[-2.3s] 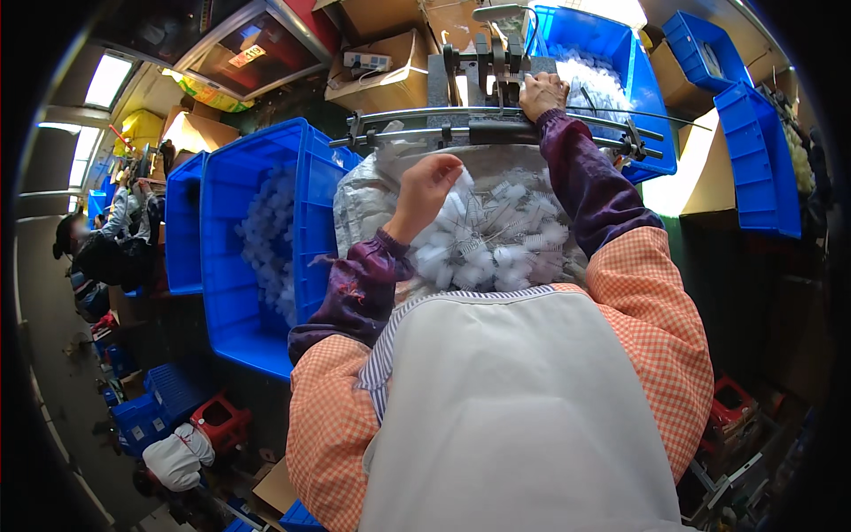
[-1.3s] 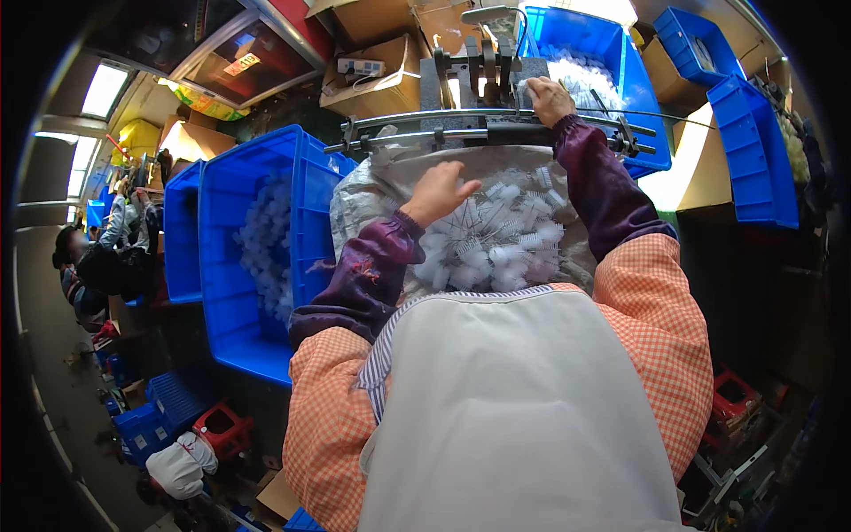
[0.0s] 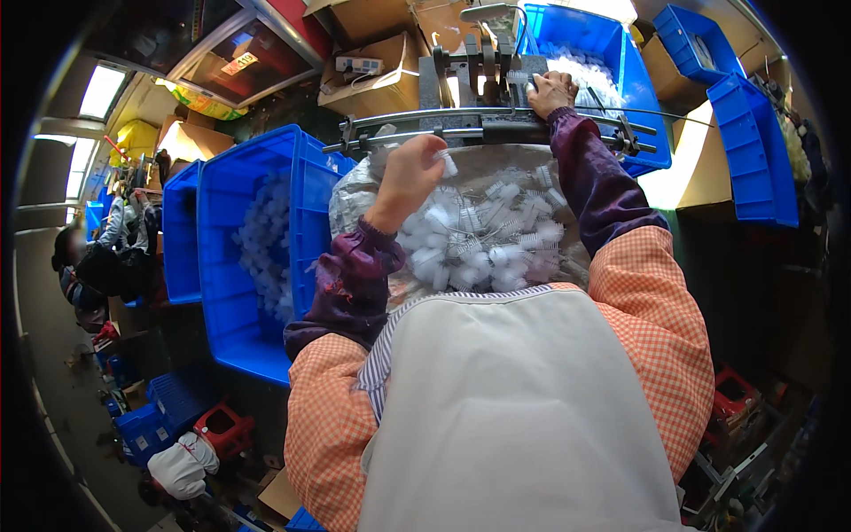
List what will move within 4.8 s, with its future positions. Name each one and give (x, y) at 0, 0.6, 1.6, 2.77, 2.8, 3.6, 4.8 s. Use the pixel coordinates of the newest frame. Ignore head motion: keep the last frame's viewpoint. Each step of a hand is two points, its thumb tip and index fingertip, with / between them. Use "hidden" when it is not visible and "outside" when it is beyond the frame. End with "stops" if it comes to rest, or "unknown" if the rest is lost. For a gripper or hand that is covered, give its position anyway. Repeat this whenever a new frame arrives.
small white wire-handled brush: (447, 165) (457, 161) (523, 81) (492, 79) (490, 78) hidden hidden
small white wire-handled brush: hidden hidden hidden (440, 181) (440, 177) (486, 159) (517, 79)
black sliding machine carriage: (516, 134) (510, 134) (521, 132) (473, 134) (472, 133) (521, 134) (521, 134)
left hand: (442, 163)/(442, 149) (452, 153)/(449, 142) (451, 213)/(442, 196) (430, 170)/(436, 160) (429, 169)/(435, 159) (473, 152)/(478, 142) (449, 226)/(437, 197)
right hand: (528, 89)/(535, 81) (528, 87)/(532, 82) (527, 80)/(529, 75) (500, 87)/(506, 82) (500, 87)/(506, 81) (569, 81)/(577, 71) (522, 80)/(522, 77)

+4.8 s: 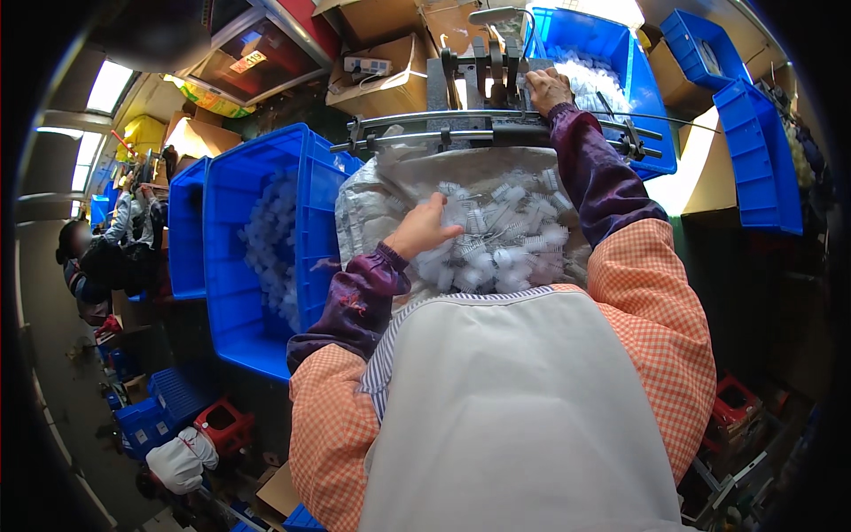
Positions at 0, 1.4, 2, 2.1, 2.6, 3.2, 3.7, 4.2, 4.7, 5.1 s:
small white wire-handled brush: hidden (451, 177) (467, 174) (473, 173) (503, 155) (528, 85) (538, 85) (500, 84) hidden hidden
small white wire-handled brush: hidden hidden hidden hidden hidden hidden hidden (454, 186) (466, 172) (494, 152)
black sliding machine carriage: (525, 137) (519, 137) (520, 136) (526, 137) (526, 137) (526, 137) (526, 137) (481, 137) (526, 137) (526, 137)
left hand: (454, 227)/(443, 198) (444, 184)/(440, 172) (457, 180)/(455, 169) (462, 178)/(461, 168) (492, 161)/(491, 148) (466, 214)/(462, 207) (454, 204)/(451, 193) (445, 183)/(449, 173) (455, 173)/(456, 163) (486, 155)/(486, 143)
right hand: (529, 84)/(529, 80) (531, 94)/(539, 85) (539, 90)/(540, 83) (548, 87)/(546, 82) (545, 114)/(542, 95) (532, 84)/(534, 79) (541, 86)/(546, 79) (508, 90)/(515, 85) (554, 87)/(554, 84) (528, 124)/(519, 108)

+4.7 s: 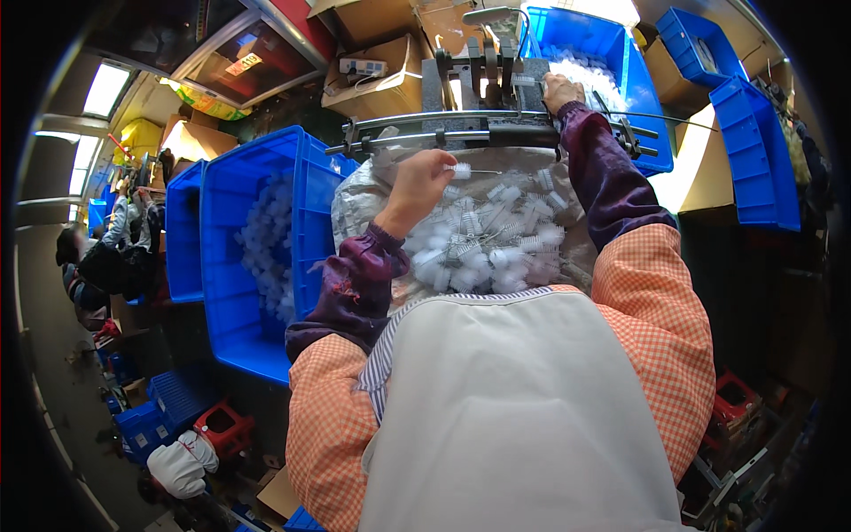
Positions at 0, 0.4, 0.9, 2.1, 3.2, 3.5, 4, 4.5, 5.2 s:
small white wire-handled brush: (461, 172) (489, 152) (523, 85) (510, 82) hidden hidden hidden hidden hidden
small white wire-handled brush: hidden hidden hidden hidden hidden (496, 185) (526, 88) (519, 83) (521, 82)
black sliding machine carriage: (523, 136) (523, 136) (523, 136) (500, 136) (522, 136) stops
left hand: (450, 173)/(451, 163) (481, 155)/(480, 143) (483, 225)/(477, 220) (478, 221)/(482, 204) (474, 202)/(479, 195) (510, 232)/(523, 226) (481, 214)/(477, 201) (462, 197)/(470, 192) (452, 206)/(455, 194)
right hand: (548, 86)/(549, 83) (523, 123)/(513, 107) (529, 85)/(528, 80) (516, 90)/(523, 85) (574, 91)/(577, 79) (494, 182)/(497, 188) (529, 90)/(529, 87) (522, 83)/(525, 79) (527, 92)/(536, 84)

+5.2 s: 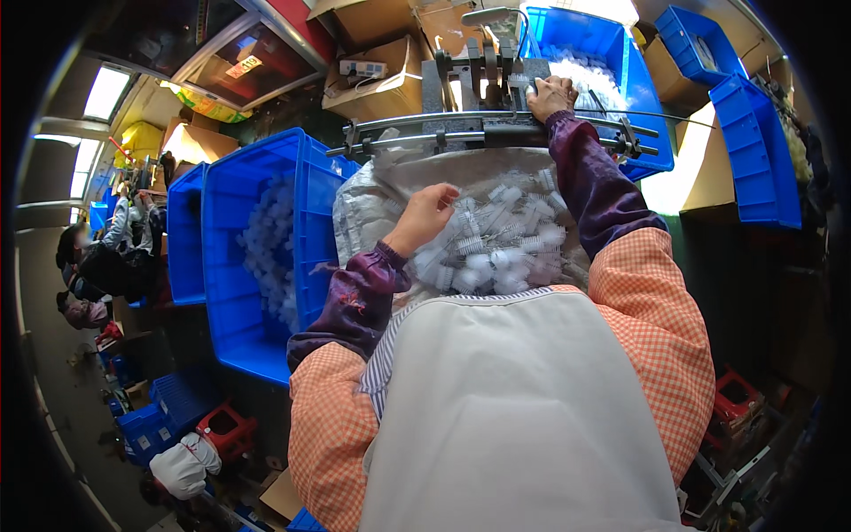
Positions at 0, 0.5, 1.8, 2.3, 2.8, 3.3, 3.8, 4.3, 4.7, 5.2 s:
small white wire-handled brush: hidden hidden (526, 85) (519, 83) (527, 82) (495, 84) hidden hidden hidden hidden
small white wire-handled brush: hidden hidden hidden hidden (428, 189) (433, 176) (461, 163) (502, 122) (521, 83) (526, 82)
black sliding machine carriage: (519, 137) (500, 136) (521, 137) (521, 137) (521, 137) (482, 137) (521, 138) stops
left hand: (453, 207)/(455, 194) (457, 192)/(463, 181) (431, 192)/(432, 176) (423, 199)/(425, 182) (418, 191)/(423, 178) (420, 176)/(423, 169) (449, 166)/(452, 156) (482, 157)/(482, 143) (449, 203)/(451, 194) (457, 202)/(457, 196)
right hand: (527, 92)/(536, 84) (518, 92)/(524, 85) (530, 84)/(530, 79) (523, 82)/(524, 78) (536, 90)/(542, 83) (505, 91)/(509, 84) (556, 84)/(557, 76) (515, 124)/(507, 115) (527, 84)/(528, 78) (532, 84)/(538, 79)

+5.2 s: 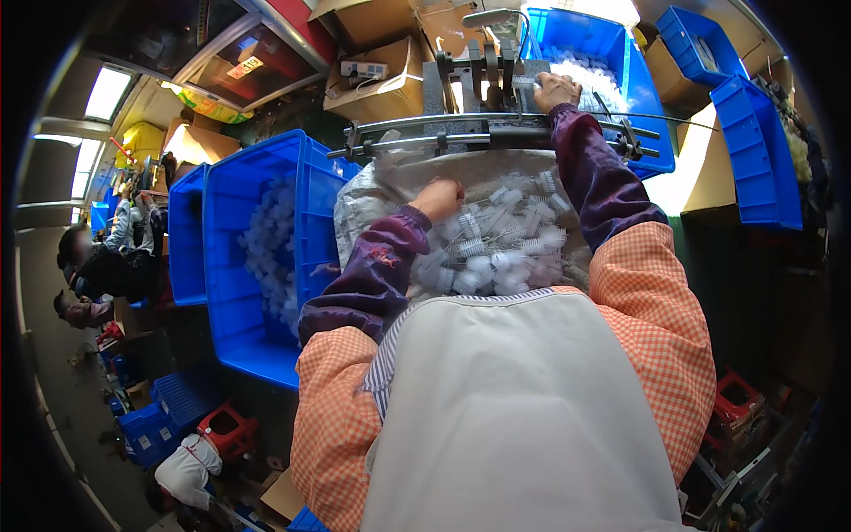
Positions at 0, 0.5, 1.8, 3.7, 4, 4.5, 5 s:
small white wire-handled brush: (528, 84) (501, 85) hidden hidden hidden hidden hidden
small white wire-handled brush: hidden (472, 206) (510, 189) (507, 87) hidden hidden hidden
small white wire-handled brush: hidden hidden hidden hidden (430, 190) (439, 171) (528, 87)
black sliding machine carriage: (523, 140) (488, 140) (525, 140) (494, 140) (525, 139) stops
left hand: (459, 204)/(460, 199) (460, 201)/(460, 197) (505, 193)/(510, 181) (399, 178)/(401, 170) (419, 183)/(426, 176) (426, 170)/(426, 163) (427, 205)/(422, 195)
right hand: (534, 87)/(539, 81) (510, 93)/(515, 87) (495, 173)/(495, 187) (511, 93)/(517, 87) (545, 91)/(546, 85) (563, 89)/(569, 77) (533, 88)/(533, 85)

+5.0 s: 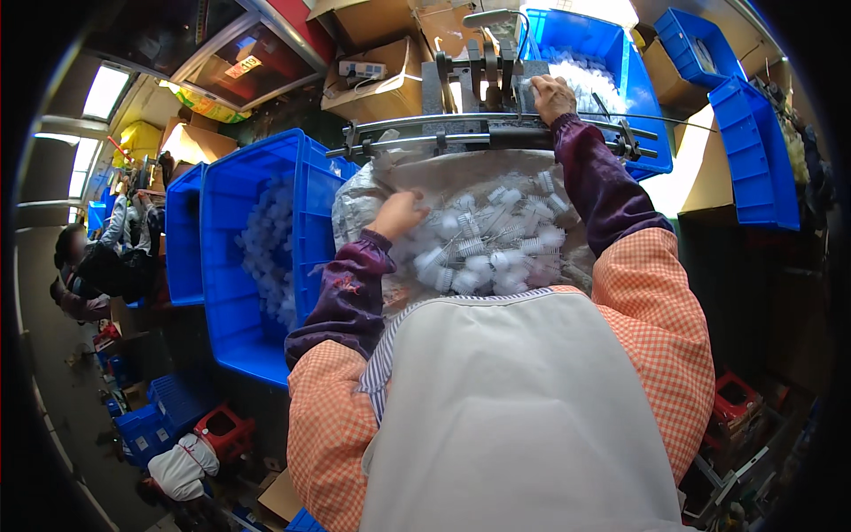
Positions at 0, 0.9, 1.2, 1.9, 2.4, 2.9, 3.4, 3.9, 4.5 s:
small white wire-handled brush: (527, 88) (523, 85) (493, 85) hidden hidden hidden hidden hidden hidden
small white wire-handled brush: hidden (422, 198) (410, 177) (461, 161) (528, 92) (518, 84) (520, 84) (520, 83) (506, 85)
black sliding machine carriage: (523, 140) (520, 140) (475, 139) (523, 138) (523, 138) (523, 138) (523, 138) (523, 138) (496, 138)
left hand: (425, 205)/(420, 195) (414, 195)/(413, 188) (402, 175)/(403, 167) (448, 161)/(448, 150) (449, 184)/(433, 173) (435, 231)/(428, 218) (430, 219)/(426, 213) (431, 201)/(429, 198) (413, 229)/(413, 220)
right hand: (532, 88)/(531, 85) (533, 95)/(539, 87) (504, 93)/(509, 86) (577, 80)/(583, 75) (529, 93)/(527, 89) (523, 84)/(524, 79) (524, 85)/(527, 80) (523, 85)/(525, 78) (514, 93)/(520, 88)

